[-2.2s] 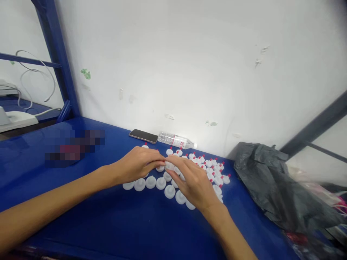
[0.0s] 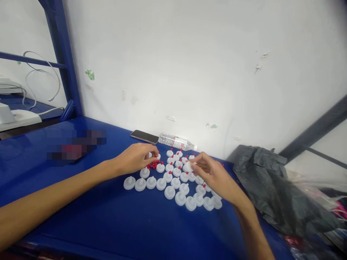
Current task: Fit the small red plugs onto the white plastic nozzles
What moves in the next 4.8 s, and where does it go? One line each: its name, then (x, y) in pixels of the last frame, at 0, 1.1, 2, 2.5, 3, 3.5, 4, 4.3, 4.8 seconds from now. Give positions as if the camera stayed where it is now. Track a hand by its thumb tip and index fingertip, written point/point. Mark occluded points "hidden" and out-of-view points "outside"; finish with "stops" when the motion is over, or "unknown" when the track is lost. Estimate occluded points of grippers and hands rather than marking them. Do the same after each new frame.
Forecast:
white plastic nozzle: (188, 167) (175, 172) (173, 171) (193, 164) (195, 182) (192, 186) (192, 186) hidden hidden
white plastic nozzle: (184, 189) (184, 189) (184, 189) (184, 189) (184, 189) (184, 189) (186, 170) (177, 169) (176, 170)
small red plug: hidden (171, 164) (166, 167) (188, 160) (197, 175) hidden hidden hidden hidden
left hand: (158, 158)/(157, 158) (167, 169)/(172, 171) (164, 166)/(165, 173) (153, 157)/(154, 159) (151, 163)/(150, 166) (152, 159)/(152, 161) (159, 157)/(162, 157) (165, 168)/(169, 167) (165, 171)/(170, 168)
right hand: (193, 165)/(192, 166) (169, 175)/(173, 163) (167, 175)/(167, 167) (189, 163)/(188, 161) (196, 178)/(198, 181) (194, 179)/(189, 176) (190, 170)/(189, 171) (176, 171)/(173, 168) (174, 170)/(172, 167)

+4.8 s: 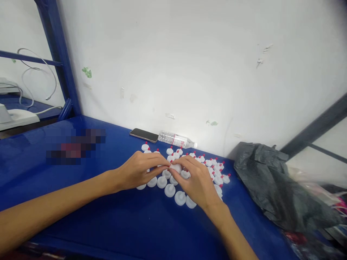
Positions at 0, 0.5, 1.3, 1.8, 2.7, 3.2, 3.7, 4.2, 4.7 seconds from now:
white plastic nozzle: (176, 168) (174, 165) (172, 167) (184, 163) (186, 182) (185, 184) hidden hidden hidden
white plastic nozzle: (174, 181) (174, 181) (174, 181) (174, 181) (174, 181) (174, 181) (174, 180) (178, 169) (175, 171)
small red plug: (169, 167) (167, 163) (166, 165) (179, 160) (186, 177) hidden hidden hidden hidden
left hand: (164, 169)/(169, 166) (164, 165)/(168, 162) (159, 163)/(163, 168) (153, 153)/(153, 156) (146, 164)/(147, 166) (146, 163)/(148, 166) (145, 164)/(146, 166) (154, 152)/(155, 154) (166, 169)/(170, 169)
right hand: (173, 168)/(171, 165) (173, 170)/(168, 159) (169, 175)/(168, 165) (182, 163)/(176, 159) (184, 180)/(185, 181) (184, 181)/(185, 180) (176, 180)/(175, 179) (178, 170)/(175, 169) (169, 175)/(170, 169)

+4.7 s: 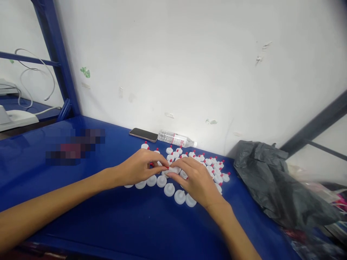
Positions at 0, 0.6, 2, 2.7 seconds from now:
white plastic nozzle: (174, 170) (174, 169) (174, 178) (173, 179)
small red plug: (168, 168) (167, 167) hidden (176, 175)
left hand: (166, 169)/(170, 169) (164, 165)/(164, 169) (145, 164)/(145, 165) (148, 155)/(150, 156)
right hand: (168, 175)/(170, 168) (168, 174)/(171, 167) (174, 175)/(177, 175) (184, 161)/(185, 166)

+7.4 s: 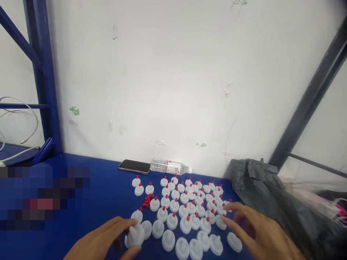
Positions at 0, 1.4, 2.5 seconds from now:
white plastic nozzle: (216, 245) (179, 220) (173, 228)
right hand: (225, 220)/(221, 213) (179, 228)/(173, 203) (177, 235)/(171, 225)

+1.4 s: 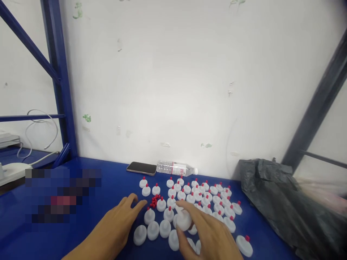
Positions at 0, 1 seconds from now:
white plastic nozzle: (183, 219) (178, 227)
left hand: (131, 216)/(148, 205) (166, 225)/(172, 225)
right hand: (184, 227)/(177, 202) (182, 234)/(176, 223)

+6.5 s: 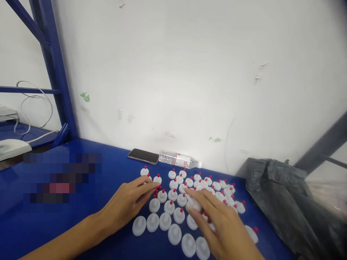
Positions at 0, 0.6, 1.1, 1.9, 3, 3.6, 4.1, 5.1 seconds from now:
white plastic nozzle: (165, 221) (165, 221) (165, 221) (165, 221) (165, 211) (171, 200) (173, 200) (170, 203)
white plastic nozzle: (194, 204) (173, 203) (168, 205) hidden hidden hidden hidden hidden
small red plug: hidden hidden hidden hidden (153, 190) (164, 203) (163, 202) (163, 198)
left hand: (152, 189)/(162, 186) (155, 199)/(166, 197) (154, 197)/(155, 206) (138, 190)/(139, 194) (151, 187)/(154, 187) (162, 203)/(167, 201) (163, 206)/(165, 204) (159, 195)/(162, 198)
right hand: (185, 213)/(181, 186) (166, 212)/(166, 194) (165, 212)/(164, 195) (181, 194)/(177, 196) (161, 222)/(161, 209) (170, 209)/(164, 197) (172, 209)/(165, 193) (165, 211)/(163, 199)

